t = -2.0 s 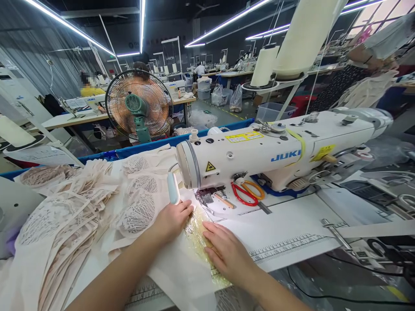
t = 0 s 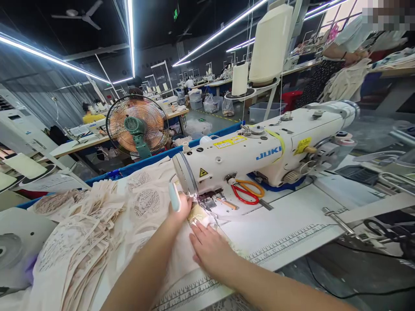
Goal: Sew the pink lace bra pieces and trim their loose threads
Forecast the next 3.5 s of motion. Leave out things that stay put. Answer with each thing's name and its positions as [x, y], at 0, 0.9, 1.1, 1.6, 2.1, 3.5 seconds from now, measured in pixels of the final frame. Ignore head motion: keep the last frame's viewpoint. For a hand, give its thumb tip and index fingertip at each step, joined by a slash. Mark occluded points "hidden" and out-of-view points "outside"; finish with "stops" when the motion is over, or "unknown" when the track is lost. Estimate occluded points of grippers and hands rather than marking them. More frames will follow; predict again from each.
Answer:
pink lace bra piece: [162, 232] [160, 227] [158, 227] [159, 226] [158, 224] [159, 218]
left hand: [190, 197]/[192, 197] [204, 229]/[204, 217] [206, 226]/[204, 213] stops
right hand: [192, 255]/[189, 235] [215, 254]/[206, 237] [215, 252]/[207, 237] [216, 246]/[210, 233] [217, 250]/[211, 239] [219, 251]/[211, 238]

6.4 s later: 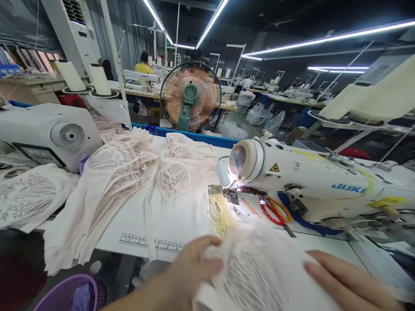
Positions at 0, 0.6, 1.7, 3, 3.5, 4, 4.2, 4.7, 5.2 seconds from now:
pink lace bra piece: [256, 272] [190, 222] [189, 218] [192, 207] [192, 206] [192, 207] [191, 209] [197, 196] [191, 193]
left hand: [225, 267]/[224, 250] [180, 185]/[183, 181] [229, 206]/[227, 198] [218, 206]/[226, 205] [217, 200]/[223, 198] [213, 193]/[218, 190] [210, 190]/[216, 187] unknown

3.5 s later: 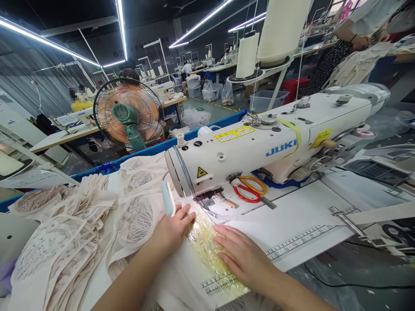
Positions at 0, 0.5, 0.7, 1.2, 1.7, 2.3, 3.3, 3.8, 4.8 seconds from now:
pink lace bra piece: [162, 251] [163, 253] [163, 256] [165, 239] [155, 238] [152, 234] [147, 232] [147, 229] [148, 228]
left hand: [188, 222]/[195, 214] [184, 214]/[190, 205] [180, 211]/[187, 203] unknown
right hand: [223, 252]/[213, 240] [218, 259]/[209, 250] [187, 293]/[187, 290] outside/[208, 310] [216, 232]/[212, 233] [191, 248]/[185, 239] [212, 253]/[204, 236] stops

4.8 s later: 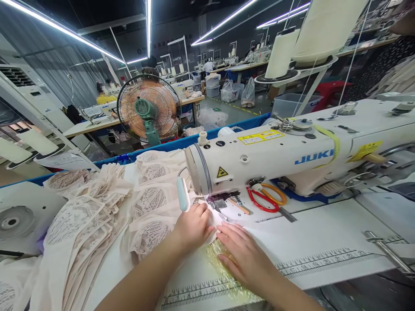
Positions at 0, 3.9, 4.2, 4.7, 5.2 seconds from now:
pink lace bra piece: [160, 218] [152, 192] stops
pink lace bra piece: hidden [186, 232] [165, 254] [164, 256] [163, 252]
right hand: [222, 253]/[216, 237] [207, 224]/[206, 227] [212, 239]/[205, 227] [230, 261]/[219, 245] [227, 259]/[216, 242]

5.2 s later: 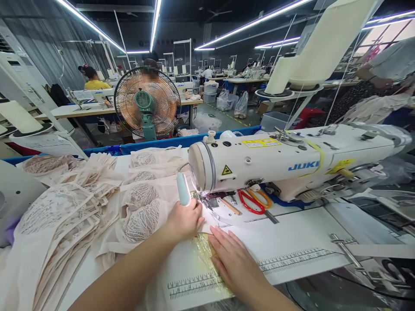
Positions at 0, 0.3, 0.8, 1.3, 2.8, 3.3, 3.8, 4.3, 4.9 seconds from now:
pink lace bra piece: [154, 246] [156, 247] [155, 251] [156, 253] [161, 247] [160, 246] [163, 248] [159, 227] [155, 221]
left hand: [203, 218]/[201, 211] [194, 214]/[197, 214] [191, 227]/[202, 222] [184, 222]/[200, 219] [191, 207]/[193, 197] [170, 211]/[181, 201] [139, 220]/[146, 220] [180, 203]/[186, 197] [196, 213]/[199, 206]
right hand: [217, 254]/[207, 238] [207, 248]/[199, 232] [216, 247]/[208, 232] [229, 241]/[222, 232] [228, 242]/[222, 232] [165, 289]/[169, 287] [221, 261]/[213, 264] [203, 225]/[198, 225] [188, 243]/[186, 221]

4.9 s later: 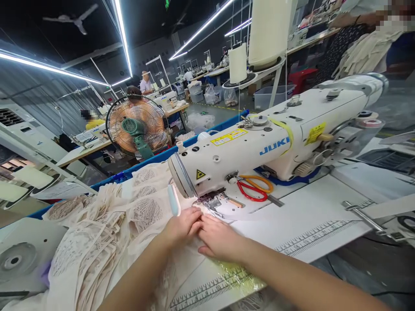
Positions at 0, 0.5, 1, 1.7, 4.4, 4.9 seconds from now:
pink lace bra piece: [162, 238] [163, 236] [162, 234] [162, 233] [148, 229] [148, 229]
left hand: [199, 219]/[202, 212] [209, 224]/[206, 211] [209, 223]/[206, 210] [208, 226]/[206, 212] outside unknown
right hand: [198, 251]/[192, 230] [218, 251]/[208, 234] [219, 249]/[209, 231] [219, 248]/[210, 234] [263, 281]/[253, 279] unknown

